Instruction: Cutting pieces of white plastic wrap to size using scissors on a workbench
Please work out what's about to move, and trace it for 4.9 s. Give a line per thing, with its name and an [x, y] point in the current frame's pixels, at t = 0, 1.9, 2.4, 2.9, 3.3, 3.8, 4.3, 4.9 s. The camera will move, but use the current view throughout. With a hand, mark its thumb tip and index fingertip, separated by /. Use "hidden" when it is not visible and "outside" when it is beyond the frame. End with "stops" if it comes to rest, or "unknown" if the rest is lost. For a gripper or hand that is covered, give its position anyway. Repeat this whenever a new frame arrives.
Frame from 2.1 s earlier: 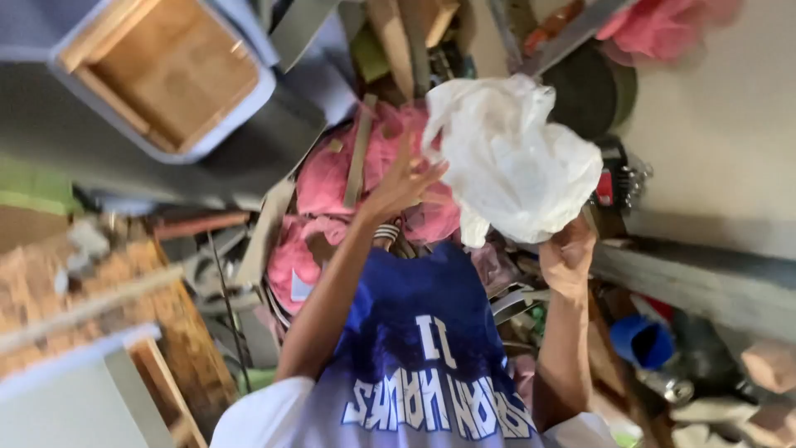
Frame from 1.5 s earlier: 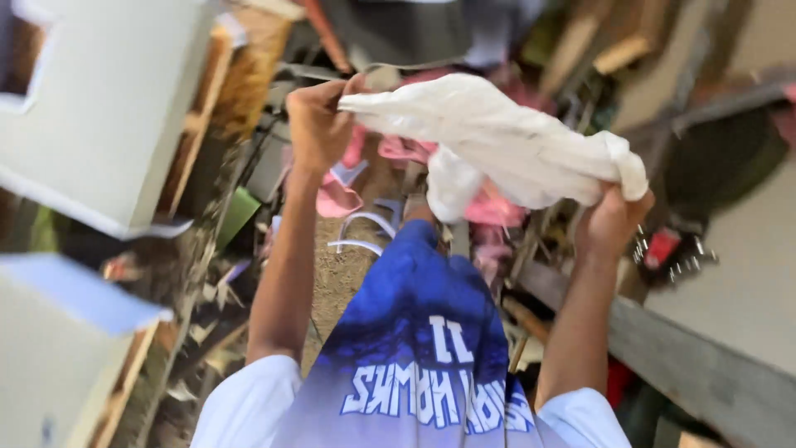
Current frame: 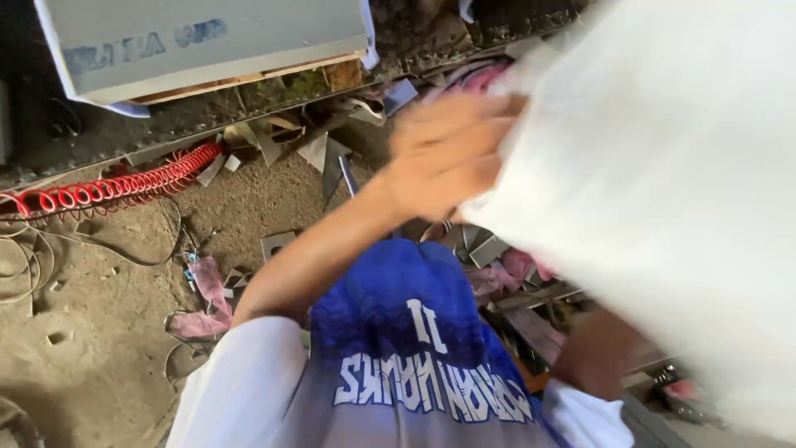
large white plastic bag: [659, 187] hidden hidden hidden [551, 219] [587, 183] [509, 151] [71, 86]
small white plastic bag: hidden [432, 200] [390, 154] [284, 122] [231, 178] [284, 177] [275, 257] [198, 303]

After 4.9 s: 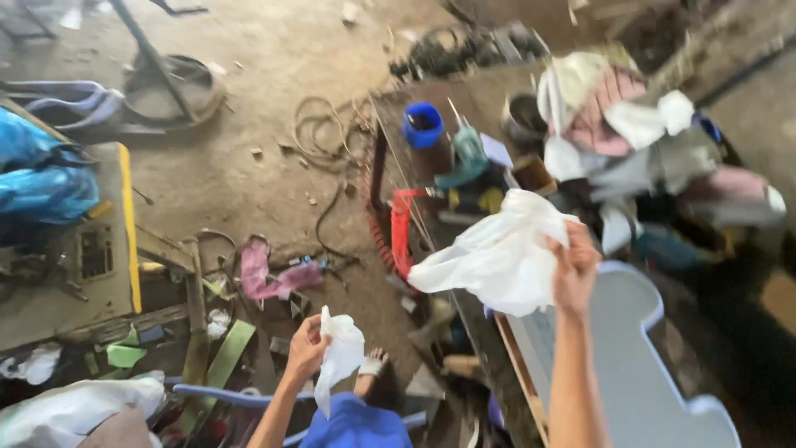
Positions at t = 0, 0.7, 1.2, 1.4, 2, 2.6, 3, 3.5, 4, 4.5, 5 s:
large white plastic bag: [500, 258] [513, 215] stops
small white plastic bag: [340, 353] [400, 216] [450, 240] [455, 264] [458, 391] outside outside [347, 446] [381, 334] [520, 320] [583, 346]
left hand: [329, 333]/[326, 312] [371, 220]/[365, 194] [366, 217]/[363, 206] [406, 282]/[403, 277] [405, 401]/[396, 411] outside outside [245, 378]/[241, 386] [312, 250]/[308, 264] [498, 224]/[480, 222] [584, 262]/[574, 256]
right hand: [550, 234]/[547, 225] [425, 270]/[428, 256] [537, 265]/[544, 251] [521, 288]/[522, 278] [444, 437]/[427, 446] outside outside outside/[435, 388] [455, 370]/[446, 376] [587, 380]/[581, 393] [641, 381]/[633, 390]

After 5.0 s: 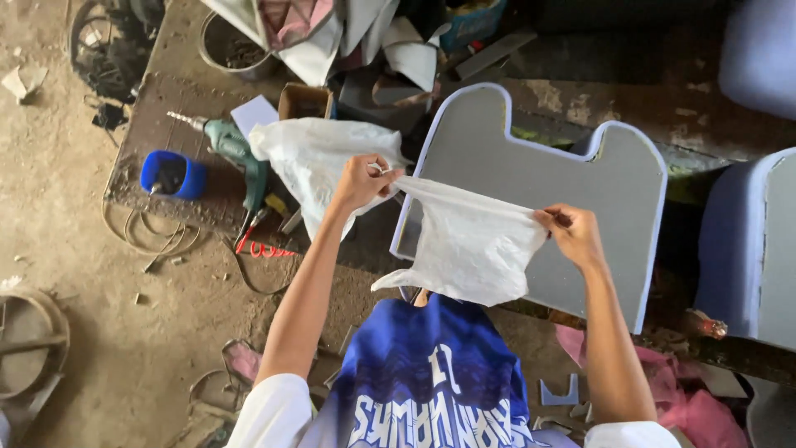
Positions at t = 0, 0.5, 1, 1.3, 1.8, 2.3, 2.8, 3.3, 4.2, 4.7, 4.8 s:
large white plastic bag: [317, 162] [317, 162] [317, 162] [317, 162] [317, 162] [317, 162] [317, 162] [317, 162] [328, 181] [322, 156] [322, 156]
small white plastic bag: [470, 243] [482, 214] [486, 212] [495, 199] [496, 208] stops
left hand: [401, 175]/[389, 179] [407, 170]/[398, 161] [414, 225]/[420, 213] [419, 223]/[421, 210] [429, 215]/[416, 169] [519, 214]/[520, 167] [530, 213]/[533, 173] [482, 253]/[474, 248] [185, 271]/[182, 292] [153, 284]/[137, 305] [163, 278]/[146, 298]
right hand: [536, 212]/[538, 222] [569, 212]/[575, 199] [536, 246]/[545, 231] [553, 253]/[559, 235] [567, 251]/[581, 234] [502, 229]/[543, 184] [680, 254]/[680, 241] [614, 208]/[608, 215] [319, 219]/[331, 226] [334, 231]/[344, 212] [337, 236]/[346, 220]

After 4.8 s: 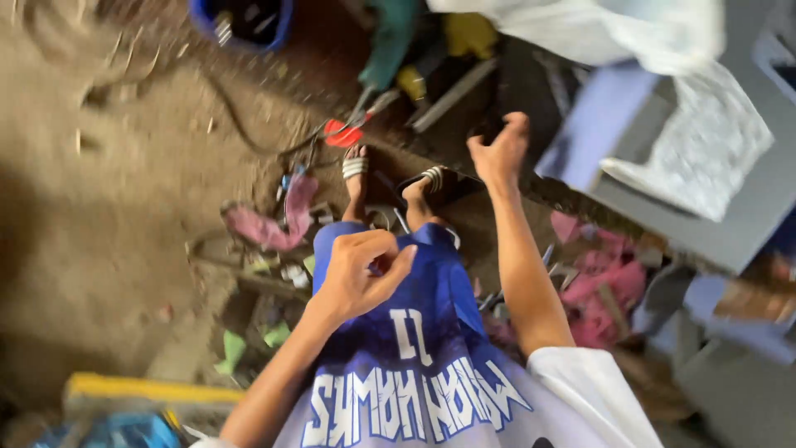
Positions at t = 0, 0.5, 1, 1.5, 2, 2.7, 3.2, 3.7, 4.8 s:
small white plastic bag: [703, 143] [703, 143] [694, 151] [701, 156] [724, 159] [737, 159] [732, 165] [739, 167] [744, 155]
black-handled scissors: hidden [501, 271] [651, 321] [637, 276] [649, 244] [658, 233] [657, 232] [664, 232] [684, 239]
left hand: [412, 247]/[388, 273] [563, 248]/[550, 249] [627, 175]/[637, 163] [655, 178]/[623, 189] [671, 187]/[665, 195] [677, 194]/[672, 204] [676, 197]/[670, 208] [684, 199]/[677, 210] [622, 44]/outside
right hand: [481, 139]/[505, 122] [504, 295]/[504, 300] [635, 334]/[628, 334] [649, 301]/[611, 310] [661, 270]/[616, 274] [673, 266]/[624, 265] [665, 269]/[628, 267] [696, 273]/[623, 262] [711, 271]/[645, 269]

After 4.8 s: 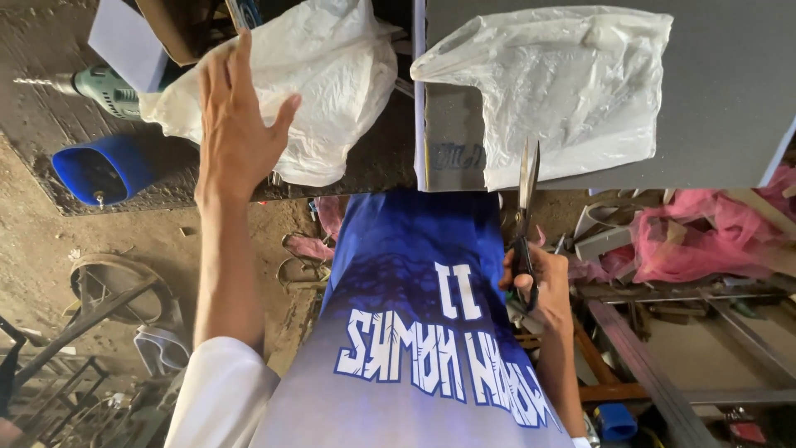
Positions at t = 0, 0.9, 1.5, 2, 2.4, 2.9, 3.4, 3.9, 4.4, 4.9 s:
small white plastic bag: [570, 97] [570, 97] [568, 97] [568, 80] [569, 75] [563, 61] stops
black-handled scissors: [524, 230] [519, 215] [487, 205] [488, 153] [498, 151] [492, 120] [489, 116] [488, 106] stops
left hand: [298, 89]/[257, 34] [305, 1]/outside [465, 63]/[460, 58] [461, 61]/[454, 69] [469, 67]/[457, 80] [457, 63]/[445, 77] [453, 55]/[439, 72] [455, 60]/[441, 82] [452, 66]/[436, 87] [455, 74]/[435, 93]
right hand: [525, 280]/[505, 268] [510, 259]/[498, 248] [501, 245]/[474, 255] [501, 195]/[470, 200] [514, 187]/[487, 214] [506, 163]/[489, 177] [501, 164]/[491, 178] [485, 155]/[489, 170] [483, 158]/[483, 174] [473, 160]/[486, 167]

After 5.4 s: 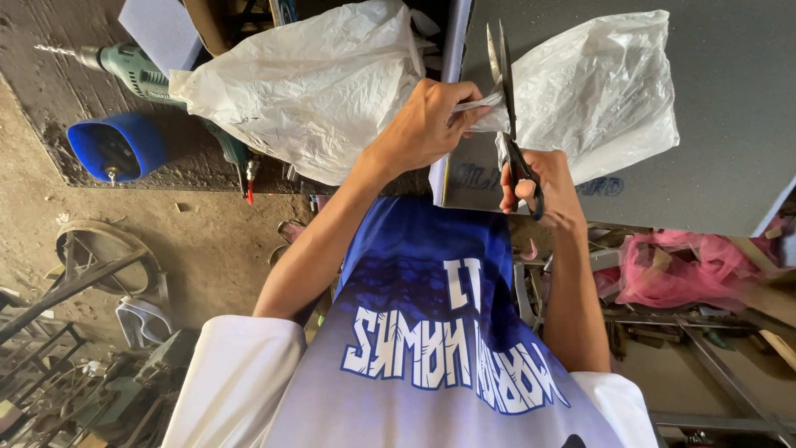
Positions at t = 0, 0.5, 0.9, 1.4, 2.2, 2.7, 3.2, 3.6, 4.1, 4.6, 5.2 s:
small white plastic bag: [591, 97] [579, 106] [579, 106] [588, 113] [561, 103] [620, 190] [659, 264] [739, 404] [787, 422] [777, 405] outside
black-handled scissors: [511, 127] [640, 144] [756, 126] outside [782, 151] stops
left hand: [491, 112]/[474, 122] [370, 84]/[356, 50] [499, 198]/[485, 198] [530, 203]/[512, 216] [641, 21]/[636, 5] [748, 246]/[761, 242] outside outside/[784, 414] outside outside/[772, 426] outside
right hand: [499, 168]/[502, 189] [603, 215]/[576, 197] [687, 140]/[697, 157] [743, 169]/[759, 200] [689, 153]/[704, 142] [744, 256]/[778, 228] [781, 400]/[795, 399] outside outside outside outside

